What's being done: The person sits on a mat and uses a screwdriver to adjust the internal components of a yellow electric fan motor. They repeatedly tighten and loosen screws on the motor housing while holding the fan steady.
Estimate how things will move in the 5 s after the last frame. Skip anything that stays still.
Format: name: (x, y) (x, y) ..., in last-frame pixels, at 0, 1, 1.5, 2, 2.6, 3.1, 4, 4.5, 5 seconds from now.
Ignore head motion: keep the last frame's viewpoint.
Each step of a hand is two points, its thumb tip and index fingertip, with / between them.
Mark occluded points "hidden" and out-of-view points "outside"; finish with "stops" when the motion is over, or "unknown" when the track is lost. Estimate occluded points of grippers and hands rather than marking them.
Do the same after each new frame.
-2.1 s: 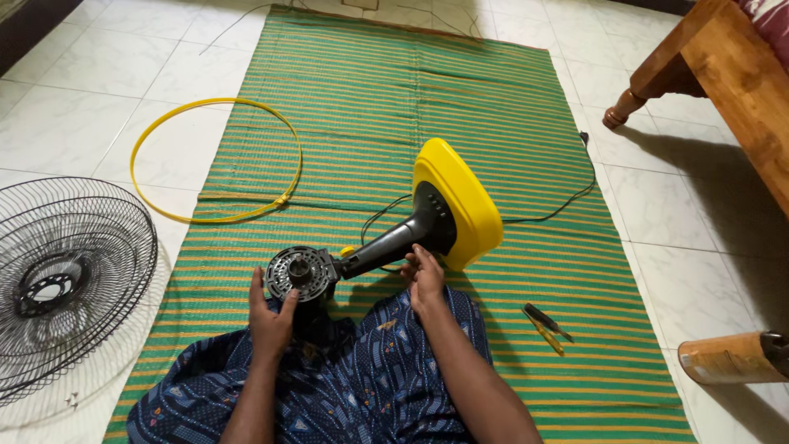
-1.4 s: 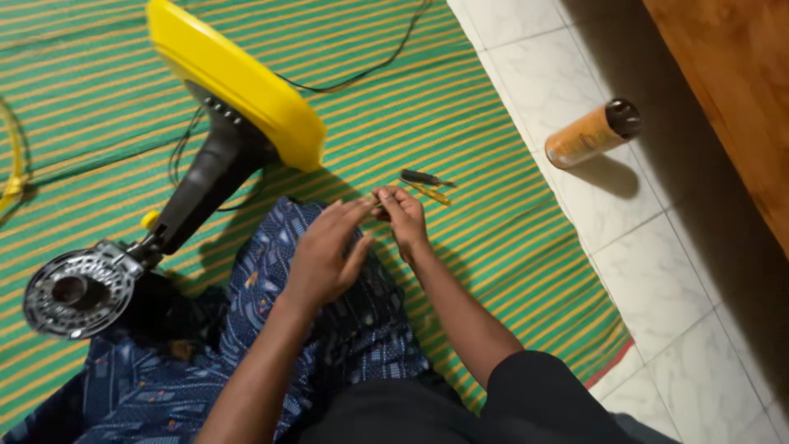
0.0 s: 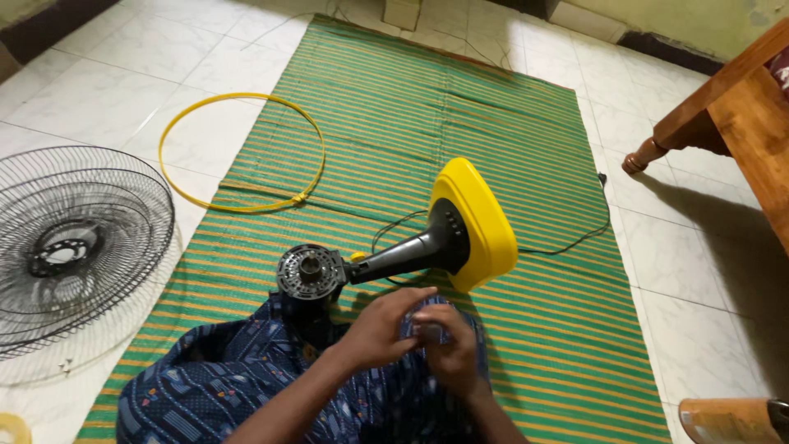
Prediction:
yellow and black fan body with motor: (425, 249) (397, 217) (386, 211) (392, 208) (385, 208) (382, 216) stops
black-handled screwdriver: hidden (333, 198) (333, 218) (336, 220) (330, 228) (322, 234) (321, 236) stops
left hand: (418, 336)/(432, 289) (273, 228)/(270, 227) (280, 232)/(276, 232) (277, 230)/(274, 235) (277, 228)/(274, 228) (273, 226)/(273, 230) (272, 225)/(272, 231) (272, 222)/(273, 228) (284, 237)/(278, 229)
right hand: (423, 332)/(421, 319) (320, 196)/(339, 164) (322, 219)/(332, 188) (329, 219)/(337, 179) (330, 220)/(330, 199) (322, 234)/(309, 214) (319, 236)/(307, 218) stops

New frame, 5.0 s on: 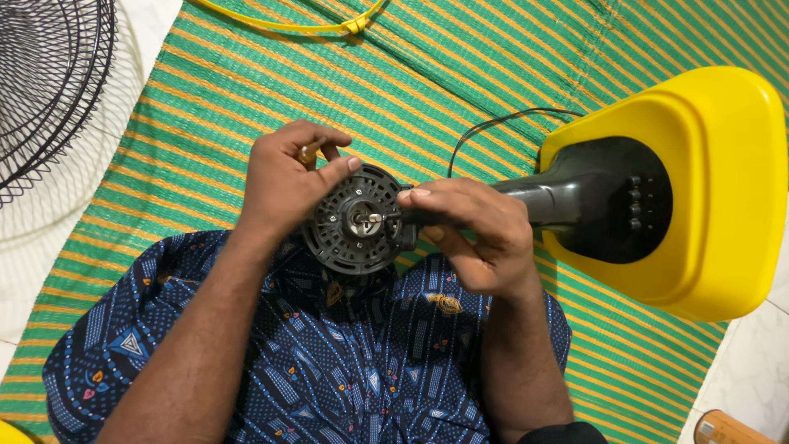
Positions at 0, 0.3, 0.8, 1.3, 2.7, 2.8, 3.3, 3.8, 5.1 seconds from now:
yellow and black fan body with motor: (546, 200) (546, 199) (550, 196) (553, 198) (589, 203) stops
black-handled screwdriver: (423, 216) (421, 216) (423, 216) (423, 213) (397, 233) (394, 232) hidden hidden hidden
small yellow tester screwdriver: (308, 152) (314, 153) (316, 153) (319, 156) (339, 159) stops
left hand: (356, 163)/(348, 143) (358, 170)/(351, 145) (357, 168)/(346, 152) (358, 167)/(345, 159) (364, 171)/(352, 160) stops
right hand: (430, 230)/(419, 195) (426, 229)/(415, 193) (427, 223)/(418, 186) (423, 220)/(418, 176) (388, 249)/(448, 236) (392, 250)/(444, 232) (400, 243)/(441, 231) (419, 241)/(429, 235) (405, 251)/(401, 241)

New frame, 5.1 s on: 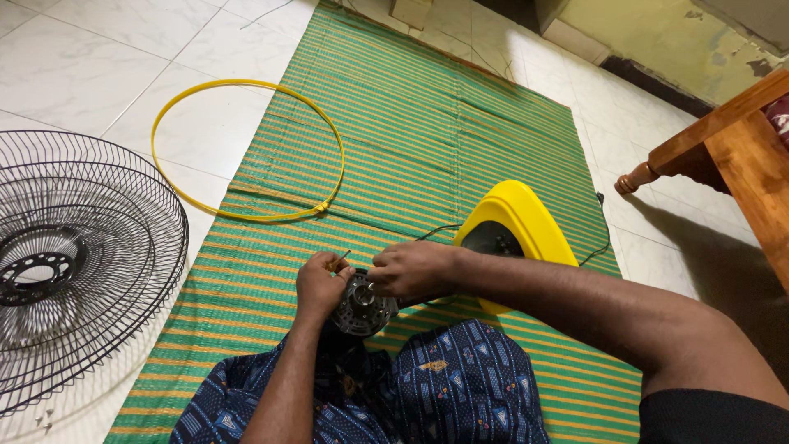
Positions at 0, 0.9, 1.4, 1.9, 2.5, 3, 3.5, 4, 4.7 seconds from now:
yellow and black fan body with motor: (483, 244) (480, 249) (480, 250) (480, 250) (493, 244) (488, 251) (486, 257) (486, 268) (483, 251)
black-handled screwdriver: hidden hidden hidden hidden (403, 263) (410, 272) (414, 261) (420, 255) (439, 240)
small yellow tester screwdriver: (337, 264) (337, 261) (337, 261) (337, 261) (337, 261) (338, 260) (336, 263) (333, 269) (320, 266)
right hand: (395, 294)/(391, 288) (392, 291)/(402, 277) (393, 300)/(400, 284) (395, 292)/(386, 290) (414, 271)/(411, 264) (409, 283)/(406, 270) (405, 279)/(407, 255) (416, 258)/(420, 225) (427, 242)/(447, 213)

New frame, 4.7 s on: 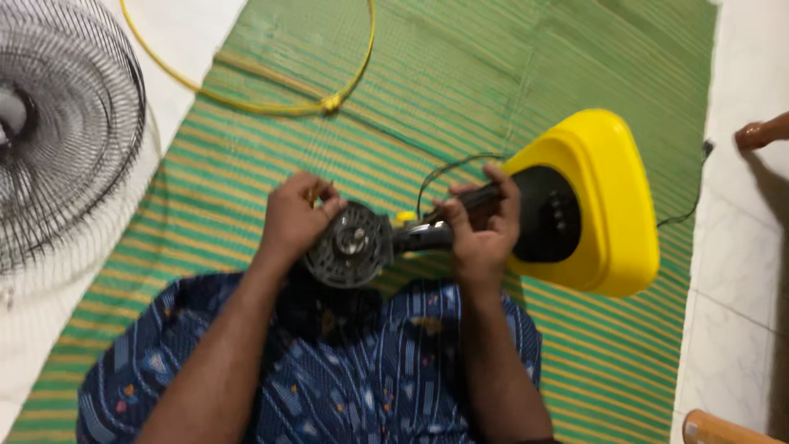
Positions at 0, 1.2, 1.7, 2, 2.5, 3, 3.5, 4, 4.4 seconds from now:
yellow and black fan body with motor: (520, 220) (486, 216) (489, 215) (487, 216) (492, 225) (493, 229) stops
black-handled screwdriver: (465, 202) (403, 217) (400, 219) (397, 221) (399, 229) (400, 227) (394, 224) (393, 231) (397, 231)
right hand: (447, 201)/(486, 168) (369, 212)/(410, 187) (365, 210)/(404, 191) (364, 213)/(401, 195) (366, 222)/(397, 200) (371, 230)/(400, 195) (376, 231)/(392, 201) (370, 246)/(385, 220) (372, 240)/(387, 207)

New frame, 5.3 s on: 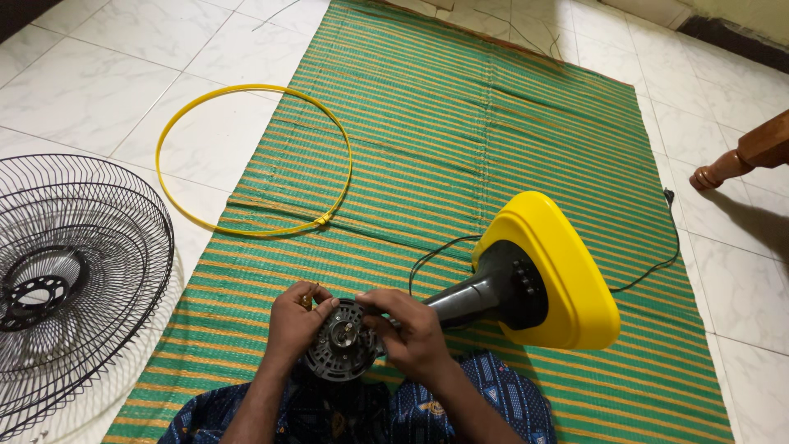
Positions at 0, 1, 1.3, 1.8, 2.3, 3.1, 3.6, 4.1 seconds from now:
yellow and black fan body with motor: (478, 295) (480, 295) (480, 292) (480, 293) (479, 293) (482, 293) (481, 287) (469, 281)
right hand: (364, 322)/(359, 298) (368, 319)/(366, 292) (362, 331)/(366, 300) (364, 325)/(366, 304) (364, 328)/(366, 304) (366, 346)/(367, 318) (360, 339)/(359, 314) (383, 309)/(374, 281)

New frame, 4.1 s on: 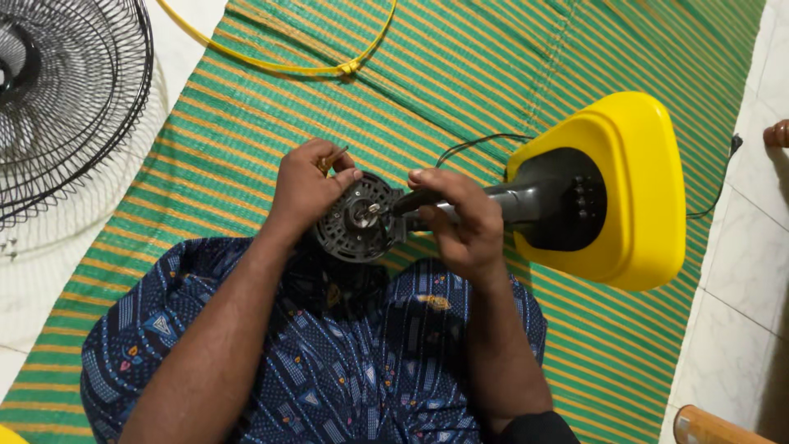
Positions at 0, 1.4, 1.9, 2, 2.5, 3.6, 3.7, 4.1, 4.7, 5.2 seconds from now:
yellow and black fan body with motor: (515, 203) (534, 226) (532, 211) (534, 200) (515, 172) (506, 166) stops
black-handled screwdriver: (413, 201) (437, 182) (430, 146) (462, 146) (438, 154) (422, 165) (422, 164) (413, 171) (403, 170) (400, 175)
small yellow tester screwdriver: (327, 162) hidden hidden (333, 185) (340, 160) (351, 158) stops
left hand: (357, 176)/(345, 170) (370, 179)/(373, 177) (364, 166)/(364, 168) (366, 163)/(361, 167) (368, 154)/(359, 153) (377, 164)/(364, 160) stops
right hand: (420, 212)/(423, 177) (458, 193)/(466, 168) (438, 159)/(468, 112) (465, 143)/(496, 102) (441, 157)/(464, 128) (421, 174)/(445, 134) (421, 174)/(443, 133) (403, 187)/(431, 140) (391, 188)/(427, 151) (398, 196)/(408, 168)

